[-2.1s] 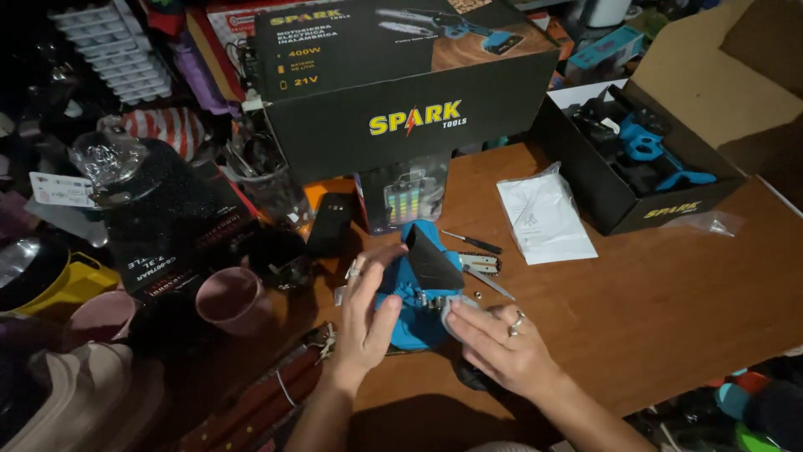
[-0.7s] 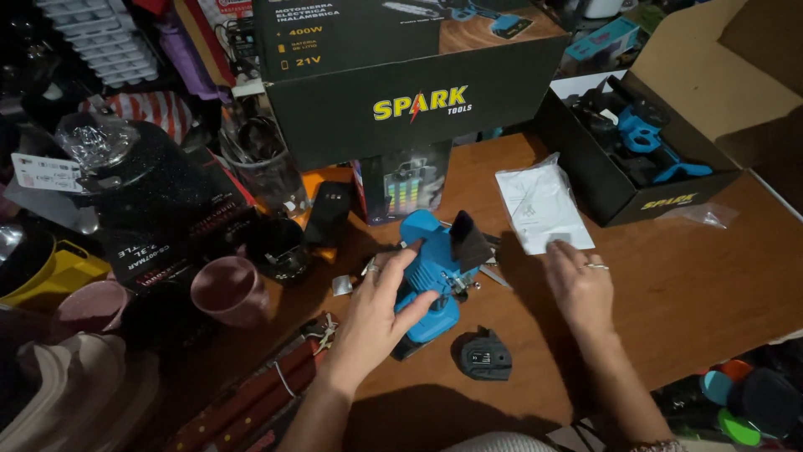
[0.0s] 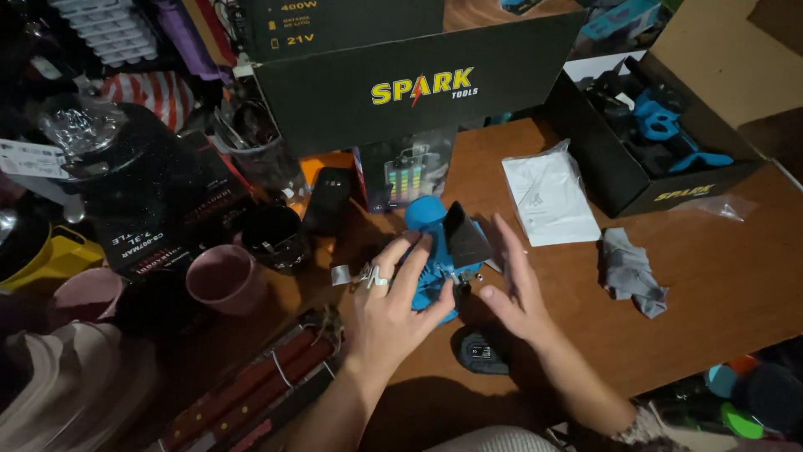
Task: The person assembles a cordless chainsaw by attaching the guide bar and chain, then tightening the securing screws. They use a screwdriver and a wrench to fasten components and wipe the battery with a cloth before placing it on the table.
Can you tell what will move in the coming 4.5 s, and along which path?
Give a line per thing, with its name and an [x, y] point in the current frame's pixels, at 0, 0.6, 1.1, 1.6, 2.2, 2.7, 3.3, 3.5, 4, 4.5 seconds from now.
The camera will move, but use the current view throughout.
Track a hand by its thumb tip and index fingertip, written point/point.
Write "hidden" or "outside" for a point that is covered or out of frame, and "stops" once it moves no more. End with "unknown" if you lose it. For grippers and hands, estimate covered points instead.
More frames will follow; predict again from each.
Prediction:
left hand: [446, 276]/[432, 243] [443, 275]/[433, 247] [447, 273]/[433, 260] [448, 275]/[442, 265] [444, 281]/[435, 266] [438, 279]/[420, 267] [435, 276]/[425, 245] stops
right hand: [480, 287]/[498, 214] [469, 288]/[480, 229] [463, 285]/[488, 224] [462, 282]/[498, 228] [455, 285]/[458, 292] [452, 271]/[449, 282] [454, 286]/[452, 288] stops

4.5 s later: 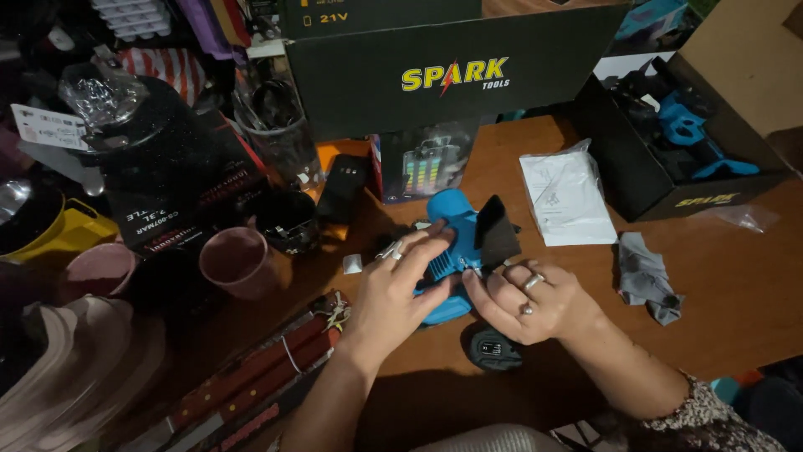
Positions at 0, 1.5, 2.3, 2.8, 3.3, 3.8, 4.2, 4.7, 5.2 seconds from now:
left hand: [451, 272]/[454, 238] [455, 269]/[454, 235] [454, 269]/[455, 234] [452, 272]/[456, 236] [454, 272]/[457, 235] [461, 275]/[453, 240] [462, 275]/[453, 240] [468, 271]/[455, 238] [472, 271]/[457, 235]
right hand: [479, 276]/[469, 280] [482, 277]/[473, 278] [485, 277]/[469, 279] [487, 273]/[469, 279] [495, 266]/[474, 279] [485, 287]/[478, 295] [490, 288]/[481, 280] [528, 261]/[531, 257] [528, 271]/[521, 256]

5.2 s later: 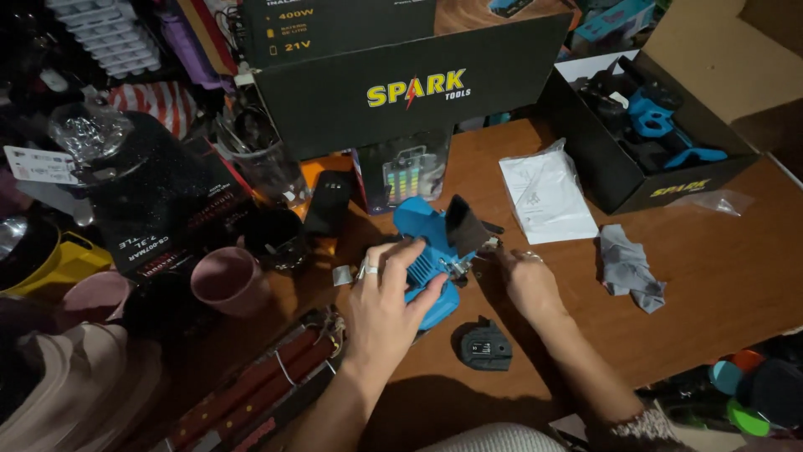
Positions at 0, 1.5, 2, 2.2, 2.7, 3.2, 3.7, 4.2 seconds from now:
flat metal ring wrench: [499, 255] [483, 324] [477, 324] [491, 317] [482, 320] [490, 310] [486, 326] [480, 322]
right hand: [513, 272]/[505, 258] [459, 312]/[466, 309] [461, 313]/[466, 318] [466, 313]/[477, 310] [467, 315]/[463, 296] [471, 309]/[469, 300] [462, 316]/[465, 296] [465, 313]/[465, 318]

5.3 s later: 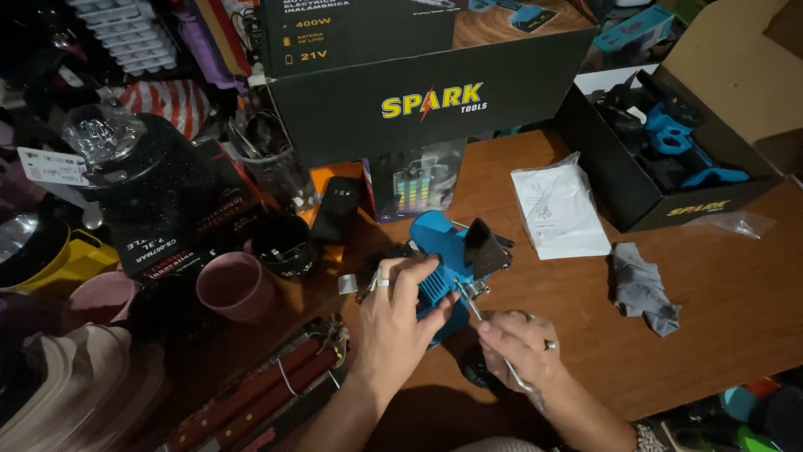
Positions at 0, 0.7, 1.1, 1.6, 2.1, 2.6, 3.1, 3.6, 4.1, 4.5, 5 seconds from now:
flat metal ring wrench: [501, 350] [525, 356] [522, 350] [516, 347] [519, 346] [527, 358] [503, 309] [495, 295] [494, 293] [493, 294] [488, 297]
right hand: [488, 334]/[482, 321] [506, 351]/[499, 340] [499, 344]/[501, 330] [497, 336]/[489, 331] [498, 335]/[483, 339] [504, 343]/[501, 347] [507, 316]/[500, 309] [498, 301]/[494, 300] [492, 296]/[500, 292] [488, 297]/[496, 290] [490, 308]/[493, 304]

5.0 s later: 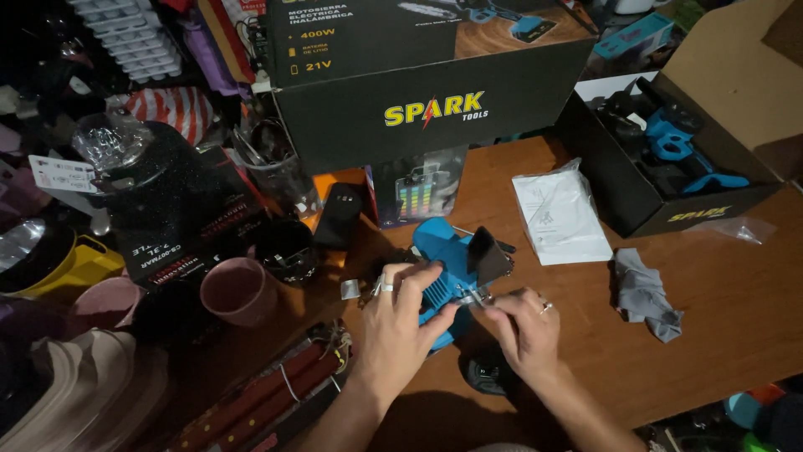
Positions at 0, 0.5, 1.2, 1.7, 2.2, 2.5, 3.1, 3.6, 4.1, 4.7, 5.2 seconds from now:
flat metal ring wrench: [489, 303] [544, 363] [558, 349] [561, 349] [552, 344] [540, 335] [551, 295] [541, 298] [565, 319] stops
left hand: [456, 303]/[438, 268] [461, 302]/[435, 266] [472, 297]/[453, 282] [476, 301]/[460, 301] [473, 297]/[473, 295] [469, 296]/[472, 298] [472, 299]/[443, 280] [439, 302]/[438, 267] [439, 301]/[442, 277] stops
right hand: [491, 314]/[494, 310] [514, 351]/[520, 348] [542, 343]/[553, 344] [527, 340]/[537, 336] [527, 338]/[534, 336] [519, 335]/[524, 329] [542, 305]/[529, 296] [535, 303]/[548, 294] [470, 306]/[483, 294] [463, 302]/[478, 297] [463, 298]/[477, 299]

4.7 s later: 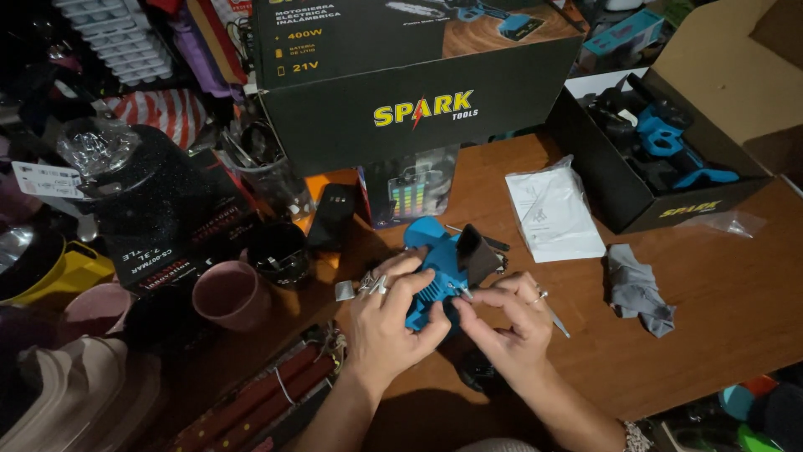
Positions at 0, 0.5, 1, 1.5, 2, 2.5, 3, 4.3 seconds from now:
left hand: [434, 298]/[429, 274] [436, 298]/[431, 275] [436, 297]/[431, 275] [437, 296]/[432, 274] [437, 297]/[432, 275] [436, 295]/[432, 274] [437, 296]/[431, 275] [457, 298]/[447, 284]
right hand: [456, 301]/[470, 295] [456, 296]/[469, 298] [461, 295]/[472, 301] [459, 295]/[472, 300] [453, 302]/[473, 297] [457, 295]/[471, 300] [459, 296]/[471, 302] [461, 296]/[498, 272]

